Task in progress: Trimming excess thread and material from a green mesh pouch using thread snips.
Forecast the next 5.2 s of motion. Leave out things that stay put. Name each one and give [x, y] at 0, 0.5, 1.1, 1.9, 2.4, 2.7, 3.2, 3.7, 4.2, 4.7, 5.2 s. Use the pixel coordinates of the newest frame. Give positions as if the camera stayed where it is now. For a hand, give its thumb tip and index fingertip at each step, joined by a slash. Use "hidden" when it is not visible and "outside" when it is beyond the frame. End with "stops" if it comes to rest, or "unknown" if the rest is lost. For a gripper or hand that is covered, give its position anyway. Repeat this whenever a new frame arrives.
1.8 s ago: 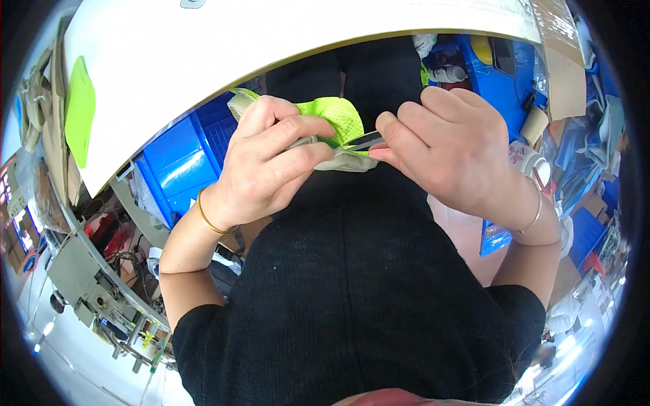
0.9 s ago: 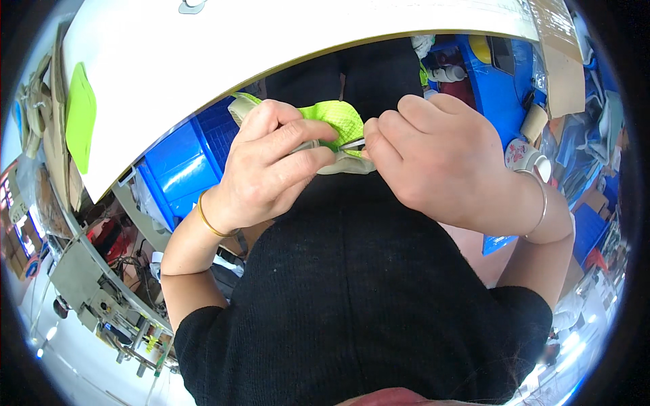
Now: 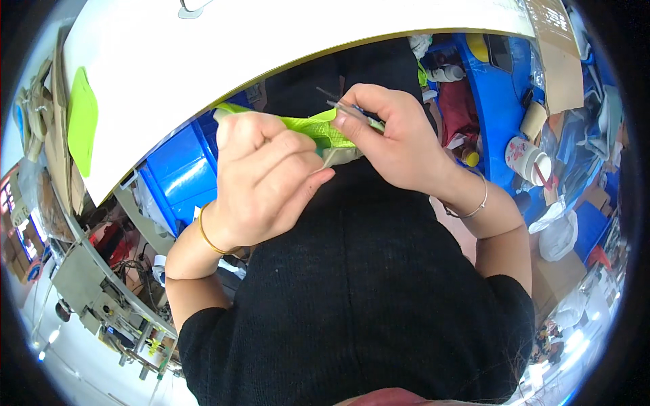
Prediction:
green mesh pouch: [313, 134] [310, 121] [310, 121] [308, 125] [309, 116] [309, 118] [308, 123] [314, 124] [321, 113] [338, 118] [343, 116]
thread snips: [355, 113] [367, 140] [350, 134] [346, 110] [359, 125] [349, 130] [364, 118] [376, 105] [375, 89] [388, 125] [380, 135]
left hand: [321, 175]/[313, 167] [316, 162]/[312, 151] [317, 166]/[313, 152] [301, 157]/[300, 141] [306, 150]/[308, 138] [309, 155]/[313, 142] [298, 154]/[305, 139] [304, 157]/[301, 142] [323, 150]/[313, 137] [344, 157]/[337, 140] [351, 159]/[346, 141]
right hand: [337, 119]/[344, 122] [379, 151]/[384, 120] [372, 144]/[370, 117] [325, 120]/[333, 111] [374, 138]/[379, 105] [371, 144]/[368, 113] [342, 139]/[349, 125] [324, 130]/[351, 119] [339, 105]/[347, 106] [406, 144]/[411, 110] [407, 145]/[406, 124]

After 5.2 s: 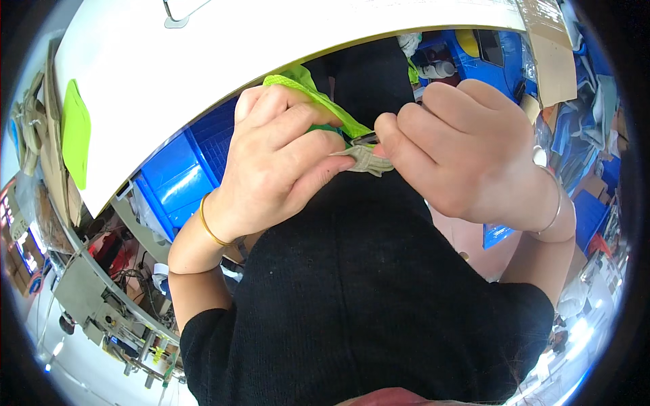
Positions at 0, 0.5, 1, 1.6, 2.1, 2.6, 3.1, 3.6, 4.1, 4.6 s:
green mesh pouch: [331, 122] [329, 123] [339, 114] [295, 61] [301, 48] [296, 43] [271, 45] [261, 39] [265, 40] [267, 36]
thread snips: [369, 139] [376, 116] outside outside outside outside [303, 94] [324, 58] [341, 30] [333, 38]
left hand: [342, 165]/[335, 147] [331, 152]/[326, 141] [222, 159]/[231, 118] [242, 130]/[247, 114] [259, 130]/[254, 115] [261, 128]/[252, 107] [261, 127]/[255, 101] [261, 118]/[259, 91] [259, 120]/[257, 88] [258, 118]/[256, 94]
right hand: [397, 148]/[395, 128] [354, 131]/[362, 125] [394, 22]/[353, 47] outside outside outside [315, 91]/[276, 64] [307, 43]/[286, 33] [324, 38]/[303, 34] [317, 42]/[296, 35]

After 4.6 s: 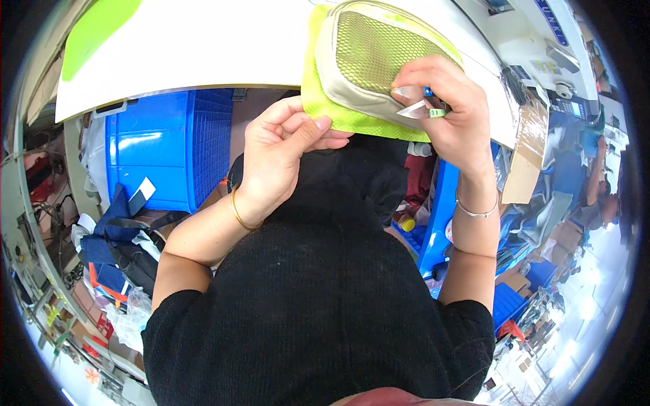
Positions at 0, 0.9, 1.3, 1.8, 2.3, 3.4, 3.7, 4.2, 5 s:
green mesh pouch: [380, 67] [367, 91] [335, 119] [342, 128] [354, 158] [379, 24] [351, 31] [338, 47] [340, 48]
thread snips: [424, 103] [377, 180] [417, 148] [375, 185] [379, 125] [442, 118] [386, 124] [404, 116] [390, 101]
left hand: [322, 119]/[329, 99] [275, 100]/[295, 79] [294, 94]/[314, 91] [342, 121]/[337, 75] [359, 185]/[369, 140] [369, 119]/[395, 121] [349, 103]/[382, 87] [352, 90]/[363, 85] [360, 94]/[365, 88]
right hand: [408, 96]/[404, 84] [376, 154]/[369, 141] [392, 139]/[401, 117] [343, 180]/[367, 169] [360, 139]/[355, 136] [415, 92]/[402, 92] [368, 111]/[363, 120] [385, 107]/[379, 117] [390, 120]/[405, 103]

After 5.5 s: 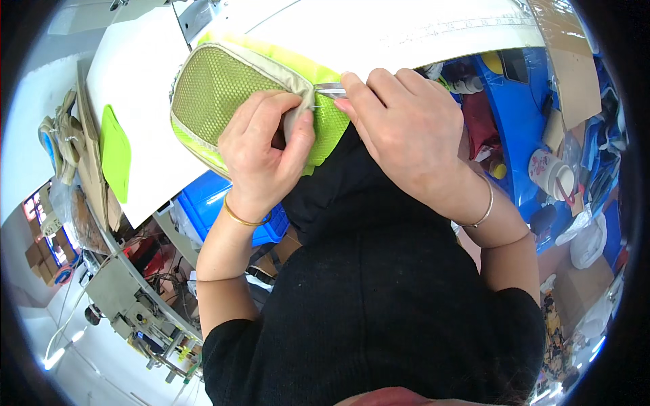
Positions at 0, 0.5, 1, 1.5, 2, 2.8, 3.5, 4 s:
green mesh pouch: [247, 93] [251, 112] [252, 117] [249, 116] [245, 116] [235, 128] [245, 122] [244, 122]
thread snips: [335, 90] [342, 135] [358, 103] [330, 143] [318, 129] [322, 138] [319, 147] [307, 136]
left hand: [307, 113]/[298, 106] [305, 135]/[297, 124] [276, 128]/[274, 131] [289, 128]/[284, 130] [296, 130]/[289, 131] [276, 154]/[275, 144] [281, 146]/[275, 144] [292, 149]/[284, 145]
right hand: [350, 104]/[354, 81] [309, 163]/[325, 95] [331, 109]/[337, 106] [332, 130]/[326, 167] [325, 119]/[323, 160] [309, 141]/[312, 132] [324, 138]/[326, 185] [316, 127]/[320, 176]

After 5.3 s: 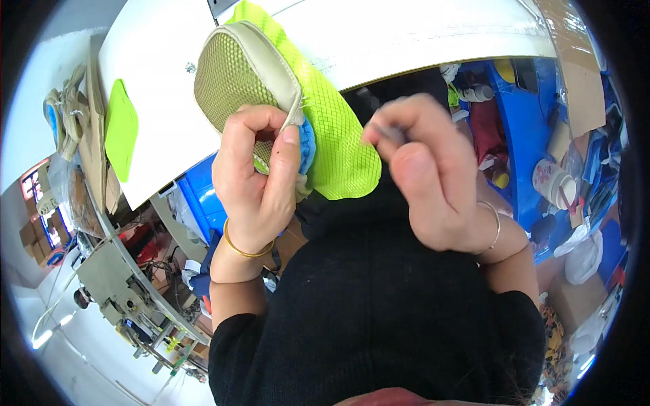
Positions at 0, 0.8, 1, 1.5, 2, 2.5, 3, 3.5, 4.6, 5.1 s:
green mesh pouch: [276, 96] [274, 89] [274, 89] [274, 85] [273, 84] [271, 104] [276, 118] [276, 94] [271, 92] [270, 113]
thread snips: [384, 124] [345, 132] [343, 126] [340, 118] [338, 109] [343, 134] [347, 114] [329, 136] [321, 109] [331, 156]
left hand: [287, 130]/[281, 124] [307, 130]/[298, 123] [304, 132]/[295, 124] [302, 128]/[293, 120] [317, 129]/[310, 122] [309, 160]/[289, 149] [276, 159]/[266, 170] [296, 126]/[289, 134] [315, 139]/[307, 147] [293, 157]/[279, 127]
right hand: [389, 155]/[366, 132] [354, 121]/[346, 171] [353, 116]/[344, 168] [352, 109]/[342, 161] [353, 104]/[349, 158] [325, 146]/[331, 138] [341, 128]/[340, 119] [341, 136]/[332, 186] [334, 121]/[326, 160] [332, 157]/[320, 140]

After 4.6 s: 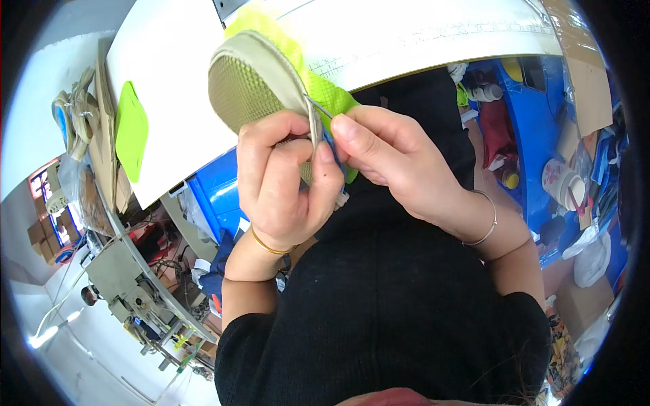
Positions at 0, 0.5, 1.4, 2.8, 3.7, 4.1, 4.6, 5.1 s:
green mesh pouch: [276, 96] [276, 116] [313, 153] [347, 158] [370, 143] [347, 169] [348, 152] [352, 156]
thread snips: [325, 113] [336, 158] [361, 139] [364, 153] [425, 123] [387, 162] [418, 211] [374, 158]
left hand: [320, 141]/[312, 149] [299, 160]/[284, 131] [291, 156]/[286, 144] [344, 165]/[337, 155] [314, 178]/[304, 195] [344, 172]/[316, 165] [333, 154]/[326, 154] [340, 162]/[334, 161]
right hand: [337, 124]/[331, 162] [337, 159]/[325, 142] [364, 141]/[351, 125] [373, 153]/[384, 190] [382, 133]/[391, 130] [368, 166]/[366, 154] [415, 245]/[405, 212] [383, 155]/[405, 200]

